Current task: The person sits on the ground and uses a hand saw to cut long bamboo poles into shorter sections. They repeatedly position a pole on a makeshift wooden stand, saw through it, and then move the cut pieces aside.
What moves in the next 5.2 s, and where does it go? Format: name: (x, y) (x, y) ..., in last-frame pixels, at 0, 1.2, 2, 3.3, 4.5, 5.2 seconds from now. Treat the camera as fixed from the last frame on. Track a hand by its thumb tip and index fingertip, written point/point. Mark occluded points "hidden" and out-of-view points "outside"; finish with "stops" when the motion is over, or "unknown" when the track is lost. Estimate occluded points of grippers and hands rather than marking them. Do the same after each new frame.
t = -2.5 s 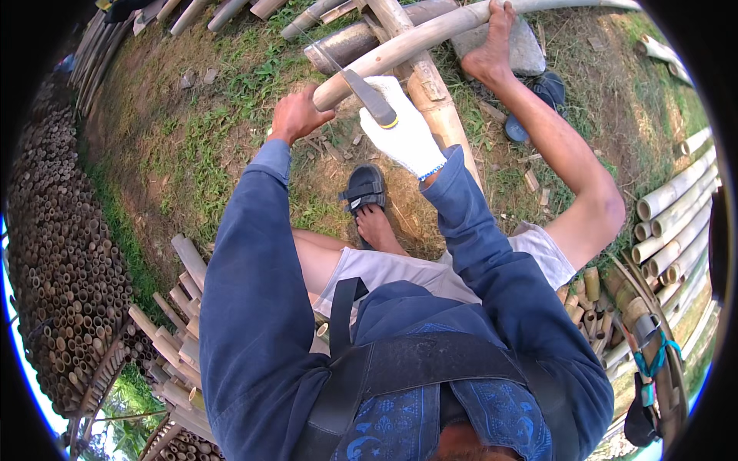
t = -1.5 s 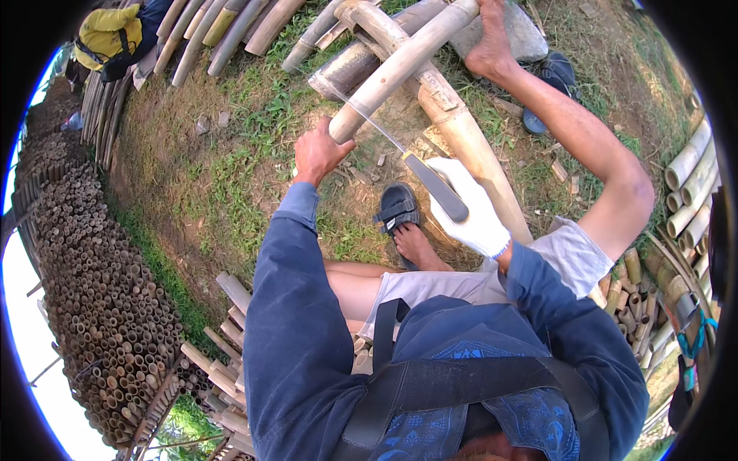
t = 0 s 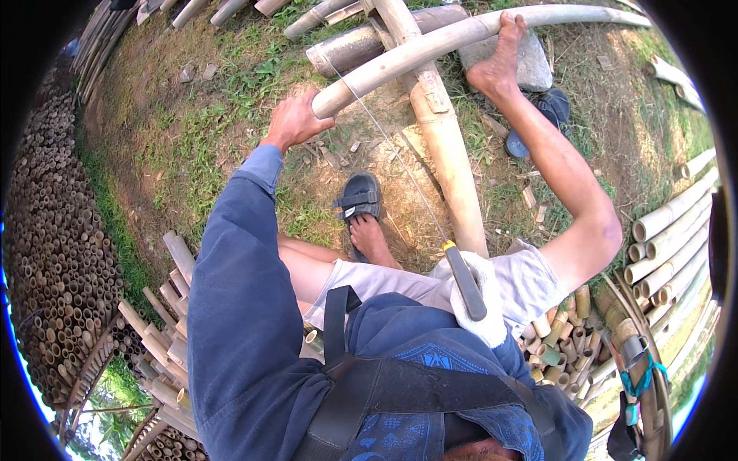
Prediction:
hand saw with yellow and black handle: (421, 198) (431, 209) (381, 109) (382, 126) (395, 147) (419, 195)
grey-tan bamboo pole: (444, 41) (453, 41) (461, 39) (448, 42) (449, 39) (443, 44)
right hand: (452, 280)/(457, 253) (461, 285)/(468, 264) (399, 158)/(404, 127) (398, 184)/(406, 148) (410, 195)/(416, 164) (452, 274)/(458, 246)

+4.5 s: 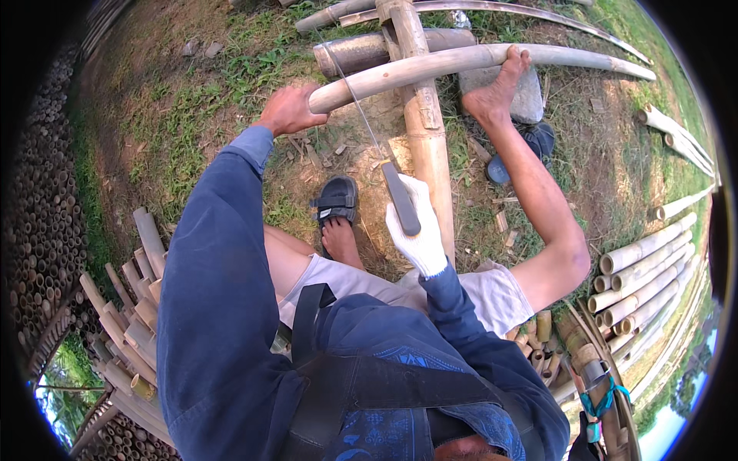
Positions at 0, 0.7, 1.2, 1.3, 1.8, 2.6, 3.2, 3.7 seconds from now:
hand saw with yellow and black handle: (381, 156) (397, 205) (391, 180) (396, 203) (389, 180) (377, 144) (385, 165) (371, 143)
grey-tan bamboo pole: (447, 61) (440, 65) (438, 62) (431, 65) (438, 63) (430, 67) stops
left hand: (322, 118)/(316, 93) (320, 122)/(312, 99) (323, 117)/(314, 95) (322, 120)/(312, 98) (323, 120)/(316, 97) (344, 112)/(337, 90) (340, 106)/(333, 90) (336, 110)/(330, 100)
right hand: (388, 204)/(399, 174) (421, 285)/(430, 257) (409, 250)/(418, 223) (420, 281)/(428, 257) (410, 252)/(420, 225) (392, 216)/(403, 184) (399, 241)/(409, 210) (381, 215)/(391, 182)

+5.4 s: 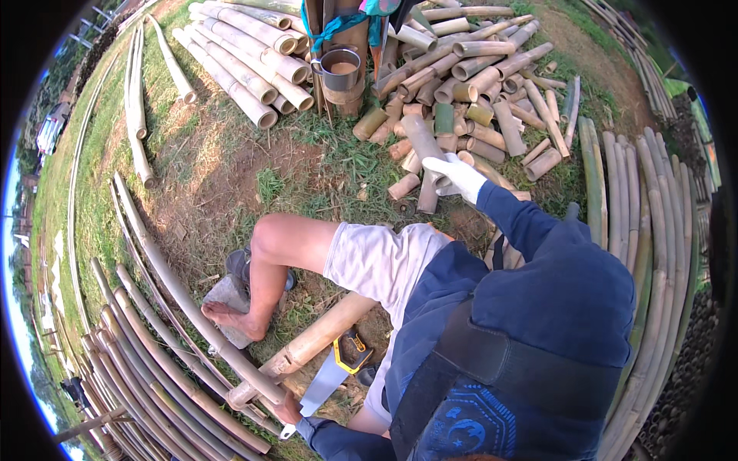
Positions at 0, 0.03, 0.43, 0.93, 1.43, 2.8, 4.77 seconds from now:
grey-tan bamboo pole: (190, 311) (194, 299) (180, 323) (232, 401) outside outside hidden
short bamboo piece: (423, 141) (451, 139) hidden hidden hidden hidden hidden
left hand: (290, 385)/(278, 392) (287, 386)/(276, 393) (274, 428)/(263, 439) outside outside (644, 452)/(637, 451) unknown
right hand: (435, 162)/(439, 161) (450, 154)/(452, 156) (406, 96)/(400, 95) (179, 283)/(185, 313) (200, 409)/(223, 429) outside unknown

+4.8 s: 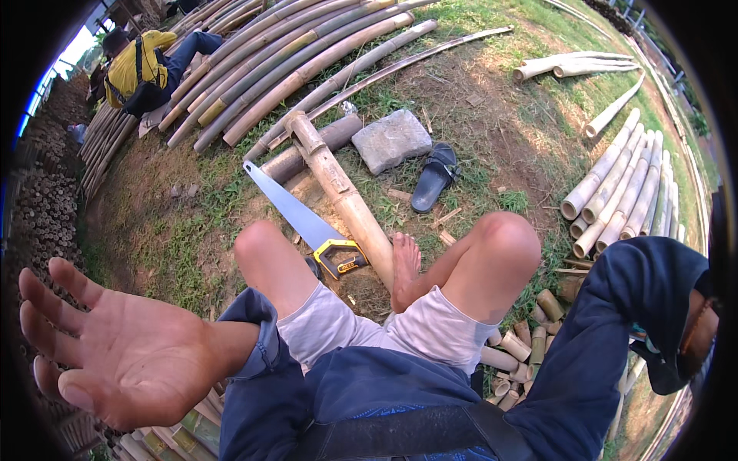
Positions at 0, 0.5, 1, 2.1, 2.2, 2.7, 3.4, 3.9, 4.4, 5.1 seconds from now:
hand saw with yellow and black handle: (307, 224) (288, 232) (297, 204) (520, 234) stops
long pale bamboo pole: (559, 61) (559, 61) (559, 61) (559, 61) (559, 61) (559, 61) (571, 56) (527, 48) (377, 131) (353, 129)
left hand: (74, 357)/(39, 316) (297, 234)/(277, 242) (298, 221)/(298, 227) (412, 185)/(413, 182) (425, 182)/(426, 179) (479, 113)/(480, 109) (523, 88)/(512, 84) (406, 80)/(411, 103) (194, 249)/(200, 257) (275, 219)/(267, 203)

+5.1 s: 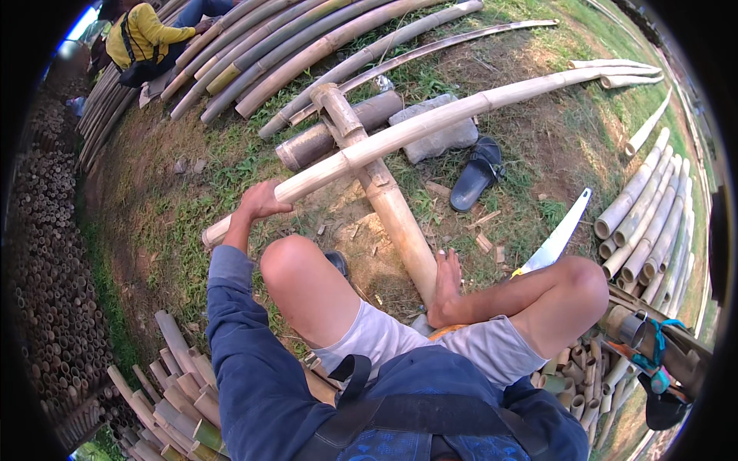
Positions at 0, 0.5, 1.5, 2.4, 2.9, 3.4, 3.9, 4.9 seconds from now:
hand saw with yellow and black handle: (553, 244) (553, 244) (584, 248) (418, 221) (385, 197) (381, 210) (378, 217) (373, 215)
long pale bamboo pole: (415, 127) (426, 126) (481, 120) (468, 130) (445, 131) (432, 133) (410, 141) (409, 143)
left hand: (293, 212)/(282, 191) (313, 200)/(299, 179) (317, 198)/(302, 178) (315, 202)/(300, 185) (317, 197)/(301, 189) (317, 190)/(301, 188) (311, 179)/(301, 186) (322, 194)/(304, 188)
right hand: (441, 257)/(450, 250) (442, 255)/(450, 250) (541, 306)/(548, 303) (423, 281)/(438, 256) (379, 255)/(395, 229) (380, 267)/(396, 243) (387, 271)/(403, 243) (385, 271)/(399, 245)

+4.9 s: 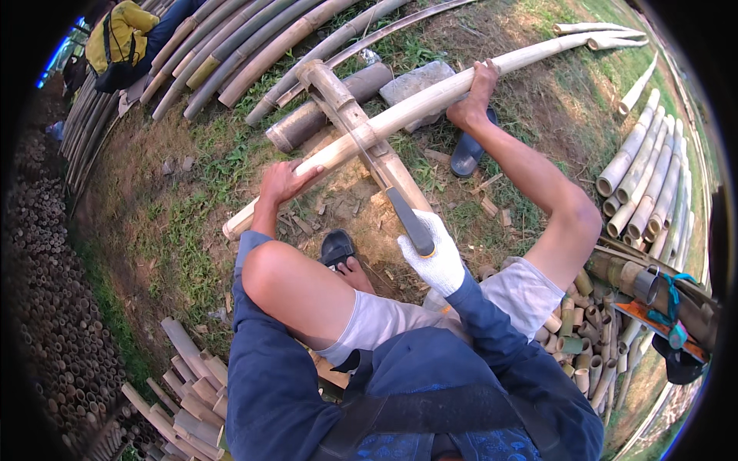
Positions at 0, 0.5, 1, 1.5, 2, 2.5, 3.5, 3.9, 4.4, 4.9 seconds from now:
hand saw with yellow and black handle: (384, 182) (390, 187) (405, 214) (358, 159) (397, 234) (400, 229) (374, 174) (372, 170) (406, 221) (417, 248)
long pale bamboo pole: (415, 107) (420, 113) (418, 116) (406, 122) (399, 125) (392, 124) (398, 128) (404, 127) (391, 141) (399, 137)
left hand: (322, 171)/(302, 167) (327, 187)/(300, 172) (342, 182)/(324, 161) (335, 186)/(321, 167) (331, 183)/(313, 165) (328, 186)/(313, 168) (333, 186)/(320, 168) (335, 187)/(319, 168) (340, 192)/(323, 174) (339, 192)/(325, 171)
right hand: (397, 242)/(410, 215) (404, 247)/(418, 215) (429, 283)/(436, 253) (370, 207)/(378, 176) (429, 313)/(436, 277) (423, 307)/(430, 269) (393, 240)/(398, 207) (391, 233)/(398, 202) (438, 289)/(440, 263) (457, 323)/(459, 296)

